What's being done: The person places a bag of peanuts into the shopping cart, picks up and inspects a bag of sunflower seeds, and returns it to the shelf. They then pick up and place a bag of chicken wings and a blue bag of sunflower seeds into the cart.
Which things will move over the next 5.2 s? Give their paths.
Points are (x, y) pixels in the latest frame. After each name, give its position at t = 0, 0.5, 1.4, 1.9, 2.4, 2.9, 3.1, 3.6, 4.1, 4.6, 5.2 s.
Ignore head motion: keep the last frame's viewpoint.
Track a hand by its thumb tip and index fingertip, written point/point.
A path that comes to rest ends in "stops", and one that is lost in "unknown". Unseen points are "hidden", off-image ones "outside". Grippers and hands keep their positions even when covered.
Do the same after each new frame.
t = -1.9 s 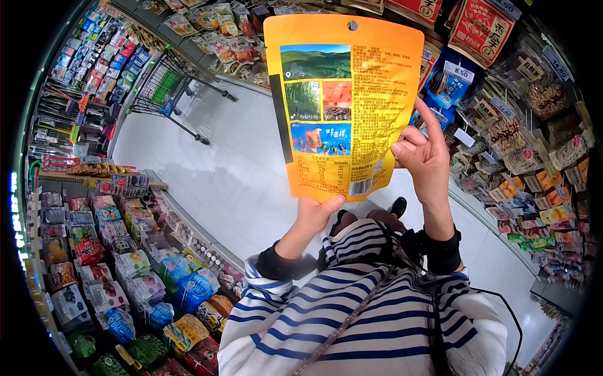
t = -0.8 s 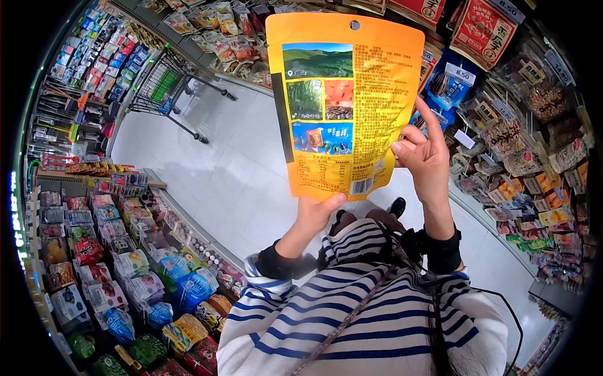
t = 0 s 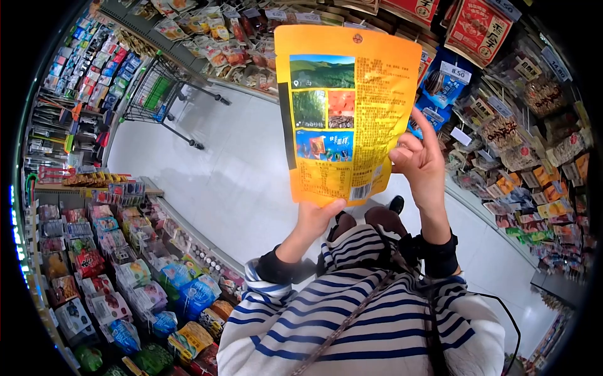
orange bag of sunflower seeds: (345, 116) (388, 120) (316, 56) (193, 107) (134, 146) (112, 139) (108, 139) (95, 150) (82, 151) (84, 129) (113, 86)
left hand: (342, 198)/(338, 173) (348, 167)/(335, 139) (329, 115)/(313, 93) (192, 147)/(188, 141) (130, 164)/(130, 160) (113, 147)/(113, 147) (110, 144)/(109, 145) (97, 155)/(98, 155) (83, 156)/(85, 157) (84, 136)/(85, 135) (100, 100)/(102, 98)
right hand: (394, 153)/(409, 110) (380, 181)/(389, 125) (342, 72)/(333, 66) (199, 105)/(197, 104) (134, 141)/(134, 139) (110, 130)/(112, 129) (108, 129)/(109, 129) (98, 143)/(99, 142) (84, 149)/(85, 147) (84, 129)/(86, 126) (108, 93)/(111, 91)

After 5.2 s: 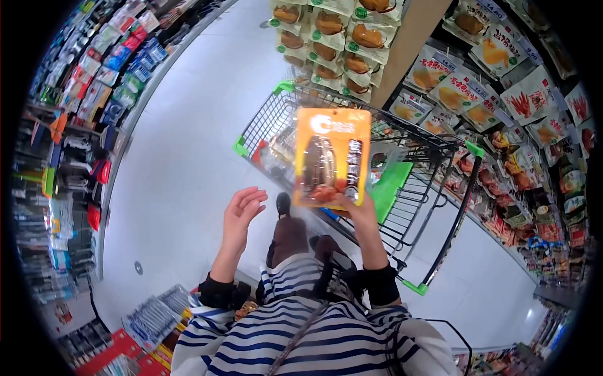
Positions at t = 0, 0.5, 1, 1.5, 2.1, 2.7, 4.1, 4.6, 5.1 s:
orange bag of sunflower seeds: (332, 158) (326, 151) (320, 145) (327, 152) stops
clear and cream bag of sunflower seeds: hidden (336, 125) (336, 125) (336, 125) (344, 130) (339, 118) (312, 91) (416, 330) outside
left hand: (257, 202)/(256, 189) (252, 131)/(256, 127) (260, 129)/(263, 128) (276, 138)/(280, 138) (282, 139)/(285, 138) (282, 132)/(286, 130) (292, 175)/(308, 161) (336, 293)/(364, 267) (393, 372)/(418, 359)
right hand: (339, 195)/(340, 186) (326, 164)/(331, 165) (312, 157)/(318, 159) (339, 162)/(346, 164) (345, 158)/(348, 161) (351, 154)/(353, 155) (330, 200)/(337, 192) (363, 307)/(380, 295) (395, 374)/(404, 370)

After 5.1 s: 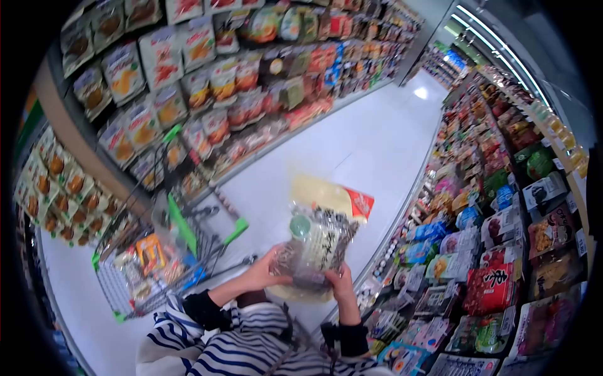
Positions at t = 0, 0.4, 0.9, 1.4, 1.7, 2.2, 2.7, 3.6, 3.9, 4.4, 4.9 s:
clear and cream bag of sunflower seeds: (320, 240) (386, 187) (390, 133) (414, 104) (412, 92) (405, 70) (412, 67) (410, 59) (406, 58) (402, 54) (402, 54)
left hand: (291, 280)/(291, 246) (368, 199)/(368, 186) (381, 138)/(377, 133) (410, 109)/(403, 104) (410, 96)/(403, 92) (403, 72)/(398, 71) (411, 69)/(406, 67) (411, 61)/(406, 59) (406, 61)/(401, 58) stops
right hand: (321, 272)/(326, 260) (378, 219)/(381, 212) (391, 150)/(390, 151) (418, 114)/(414, 114) (416, 100)/(413, 101) (409, 77)/(407, 77) (416, 73)/(413, 73) (414, 65)/(410, 65) (410, 64)/(405, 64) (406, 60)/(401, 60) (407, 58)/(402, 58)

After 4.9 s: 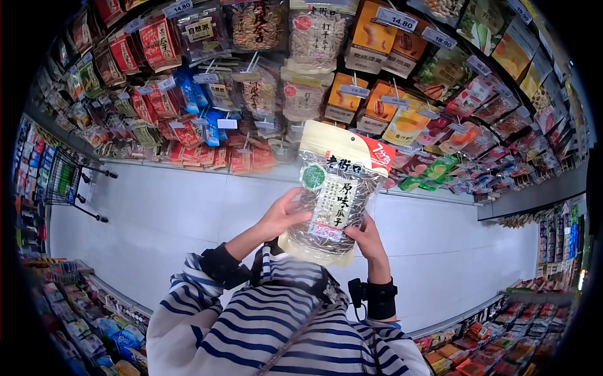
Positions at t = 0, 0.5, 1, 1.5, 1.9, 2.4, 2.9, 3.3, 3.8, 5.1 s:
clear and cream bag of sunflower seeds: (335, 195) (342, 206) (314, 195) (258, 169) (251, 172) (269, 175) (287, 170) (297, 154) (299, 141) (298, 136)
left hand: (309, 214)/(310, 191) (326, 227)/(323, 209) (299, 204)/(293, 189) (241, 169)/(238, 161) (238, 175)/(232, 168) (254, 174)/(248, 161) (279, 161)/(278, 159) (288, 144)/(288, 142) (285, 131)/(284, 129) (290, 122)/(289, 119)
right hand: (344, 229)/(347, 205) (357, 235)/(354, 215) (328, 218)/(327, 198) (277, 149)/(276, 146) (268, 142)/(268, 142) (282, 163)/(282, 165) (291, 164)/(290, 162) (302, 144)/(303, 144) (311, 132)/(312, 130) (316, 121)/(314, 122)

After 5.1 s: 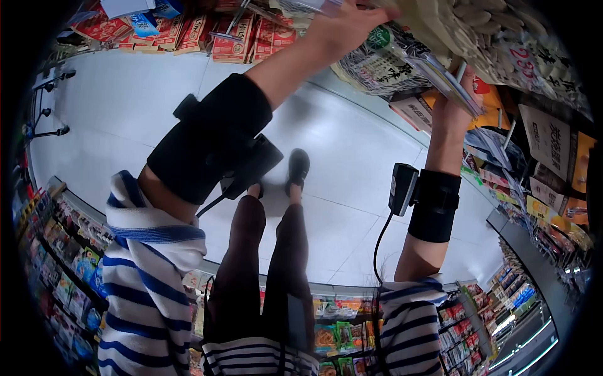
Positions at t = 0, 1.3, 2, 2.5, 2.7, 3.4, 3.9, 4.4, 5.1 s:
clear and cream bag of sunflower seeds: (391, 58) (368, 59) hidden hidden hidden hidden hidden hidden hidden
left hand: (398, 17)/(394, 5) (234, 171)/(225, 165) (52, 261)/(53, 247) (64, 333)/(61, 327) (62, 328)/(59, 322) unknown
right hand: (472, 67)/(461, 60) (334, 172)/(329, 168) (46, 223)/(47, 203) unknown

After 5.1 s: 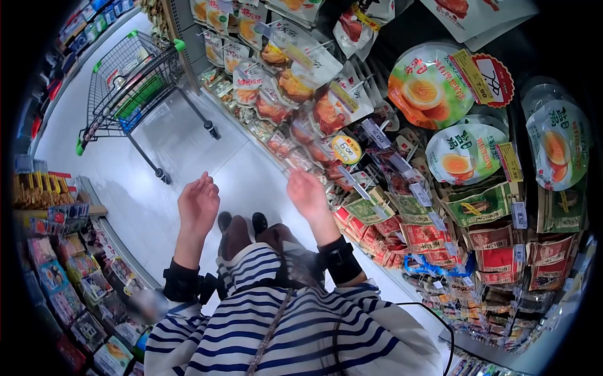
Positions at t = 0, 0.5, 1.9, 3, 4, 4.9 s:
white and red bag of chicken wings: (340, 106) (340, 106) (329, 114) (243, 116) (246, 98) (249, 101)
left hand: (200, 181)/(206, 173) (189, 118)/(194, 113) (198, 100)/(205, 100) (195, 124)/(212, 123) (201, 115)/(214, 120) (203, 114)/(215, 118)
right hand: (304, 173)/(299, 169) (305, 144)/(303, 142) (336, 127)/(335, 129) (293, 131)/(288, 121) (226, 164)/(254, 135) (219, 162)/(241, 140)

